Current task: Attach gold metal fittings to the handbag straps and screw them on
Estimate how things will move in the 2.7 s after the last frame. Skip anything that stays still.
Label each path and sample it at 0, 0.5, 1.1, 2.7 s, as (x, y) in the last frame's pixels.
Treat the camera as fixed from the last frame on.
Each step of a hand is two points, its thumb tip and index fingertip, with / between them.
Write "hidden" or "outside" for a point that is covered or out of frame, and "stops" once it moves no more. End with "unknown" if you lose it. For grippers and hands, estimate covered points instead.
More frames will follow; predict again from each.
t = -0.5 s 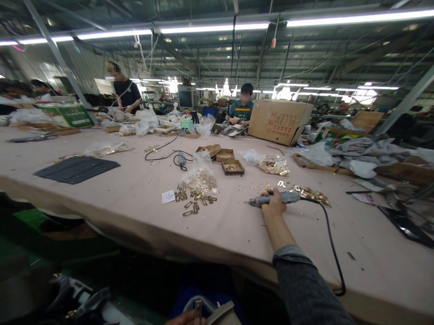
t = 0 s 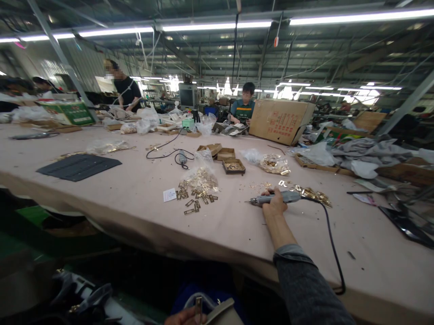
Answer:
grey electric screwdriver: (278, 198) (286, 214) (226, 296) (202, 311)
right hand: (276, 186)/(277, 193) (283, 200)/(282, 205) (215, 280)/(217, 287) (179, 323)/(188, 324)

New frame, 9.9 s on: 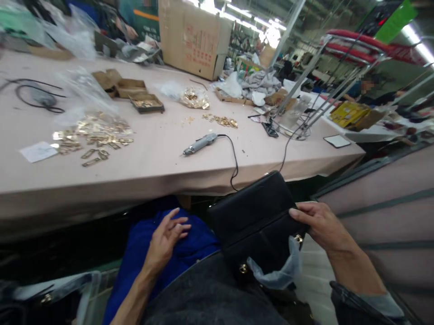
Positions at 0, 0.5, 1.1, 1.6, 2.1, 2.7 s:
black handbag with wrapped handle: (258, 230) (162, 249) (150, 243) (138, 237) (139, 235) (142, 231)
left hand: (180, 226)/(178, 211) (116, 249)/(120, 246) (109, 267)/(108, 286) (143, 239)/(139, 242) (149, 241)/(142, 250) (120, 244)/(131, 262)
right hand: (288, 212)/(287, 219) (186, 213)/(196, 224) (171, 206)/(178, 219) (167, 203)/(171, 215) (166, 203)/(180, 214) (165, 201)/(179, 211)

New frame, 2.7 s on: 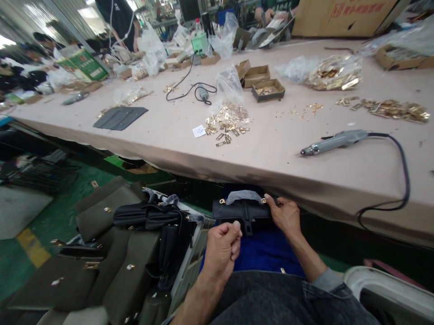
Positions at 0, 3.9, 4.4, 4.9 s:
black handbag with wrapped handle: (242, 211) hidden (251, 221) (235, 224)
gold metal strap fitting: hidden outside (331, 187) (244, 224)
right hand: (266, 195)/(277, 212) outside (336, 192)/(331, 191) (246, 224)/(250, 229)

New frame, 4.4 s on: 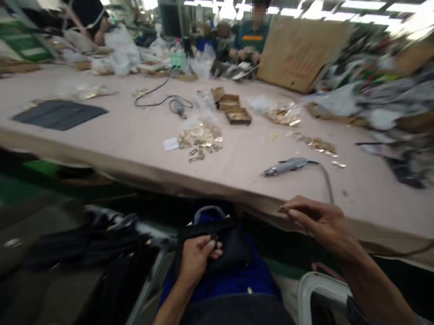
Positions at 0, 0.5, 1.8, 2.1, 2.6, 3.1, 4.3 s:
black handbag with wrapped handle: (217, 246) (200, 251) (196, 254) (198, 255) (202, 253) (204, 255) (208, 257)
gold metal strap fitting: (282, 209) (210, 250) (207, 252) (208, 252) (207, 254) (209, 259) (210, 263)
left hand: (216, 244)/(217, 247) (211, 248)/(214, 249) (208, 257)/(213, 252) (210, 253)/(212, 254) (210, 252)/(210, 253) (211, 248)/(206, 258) (211, 253)/(209, 262)
right hand: (285, 213)/(282, 211) (212, 251)/(216, 255) (206, 245)/(208, 244) (205, 247)/(210, 244) (209, 252)/(211, 261) (210, 257)/(215, 268) (210, 265)/(213, 272)

